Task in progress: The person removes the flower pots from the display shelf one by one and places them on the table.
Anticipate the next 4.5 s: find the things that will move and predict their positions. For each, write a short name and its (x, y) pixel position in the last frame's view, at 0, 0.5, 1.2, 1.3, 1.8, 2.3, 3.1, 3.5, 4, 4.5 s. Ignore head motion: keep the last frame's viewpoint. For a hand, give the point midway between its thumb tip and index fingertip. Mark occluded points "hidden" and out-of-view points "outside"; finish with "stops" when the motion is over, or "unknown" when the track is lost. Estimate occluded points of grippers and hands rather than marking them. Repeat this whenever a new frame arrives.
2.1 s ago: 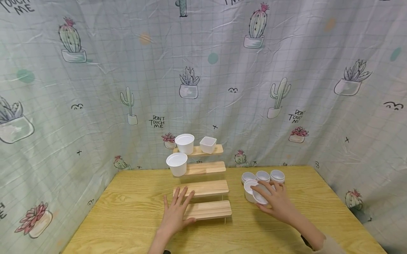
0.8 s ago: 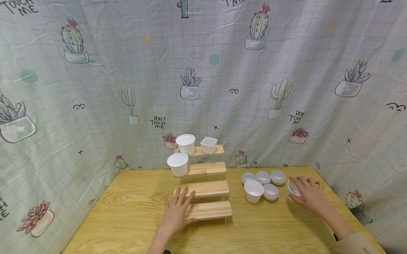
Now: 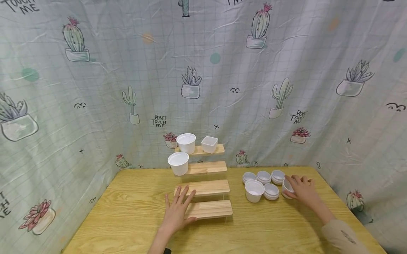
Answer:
right hand: (284, 185) (282, 185) (280, 184) (280, 184) (281, 182) (277, 180) (259, 177) (249, 174) (236, 170) (223, 158)

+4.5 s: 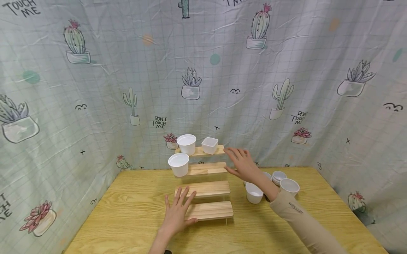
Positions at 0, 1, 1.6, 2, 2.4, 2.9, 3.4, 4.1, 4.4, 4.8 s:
small square white pot: (210, 145) (210, 145) (207, 146) (208, 147) (209, 149) (214, 158) (223, 169) (240, 193) (247, 200) (254, 206)
right hand: (223, 159) (205, 145) (201, 145) (202, 146) (204, 150) (209, 159) (217, 174) (233, 197) (241, 203) (246, 211)

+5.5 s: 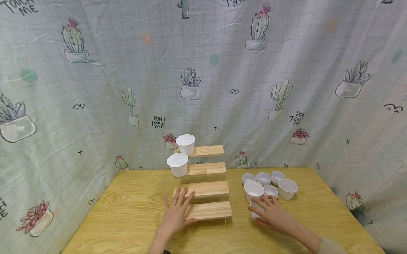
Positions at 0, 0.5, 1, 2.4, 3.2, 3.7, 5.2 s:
right hand: (251, 216) (250, 215) (249, 213) (241, 200) (222, 187) (208, 176) (172, 163)

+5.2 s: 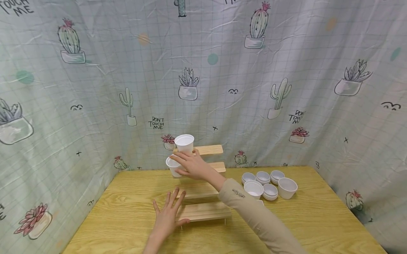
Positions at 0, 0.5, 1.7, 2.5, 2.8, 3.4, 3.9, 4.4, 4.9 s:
round white plastic pot: (176, 166) (176, 166) (180, 168) (191, 168) (196, 167) (206, 170) (219, 172) (231, 181) (252, 191)
right hand: (171, 164) (169, 165) (171, 168) (182, 169) (187, 168) (197, 171) (210, 174) (222, 183) (242, 193)

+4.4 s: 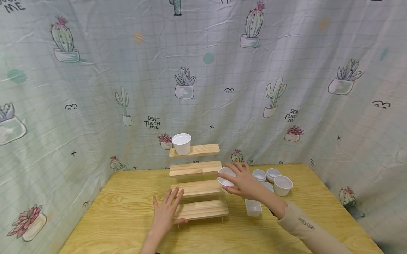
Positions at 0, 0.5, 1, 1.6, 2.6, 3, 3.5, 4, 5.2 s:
round white plastic pot: (227, 179) (247, 189) (265, 199) (274, 208) (271, 206) stops
right hand: (218, 182) (238, 191) (256, 199) (268, 204) (264, 199) (262, 199) (263, 199) (264, 197) (241, 183)

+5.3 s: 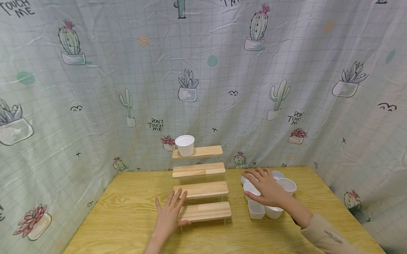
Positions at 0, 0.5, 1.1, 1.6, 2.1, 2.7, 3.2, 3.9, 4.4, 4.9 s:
round white plastic pot: (185, 145) (185, 145) (185, 145) (185, 145) (185, 145) (184, 146) (184, 146) (185, 147) (190, 150) (196, 152)
right hand: (242, 184) (226, 175) (211, 161) (196, 151) (182, 144) (176, 142) (174, 143) (176, 146) (180, 149) (186, 153)

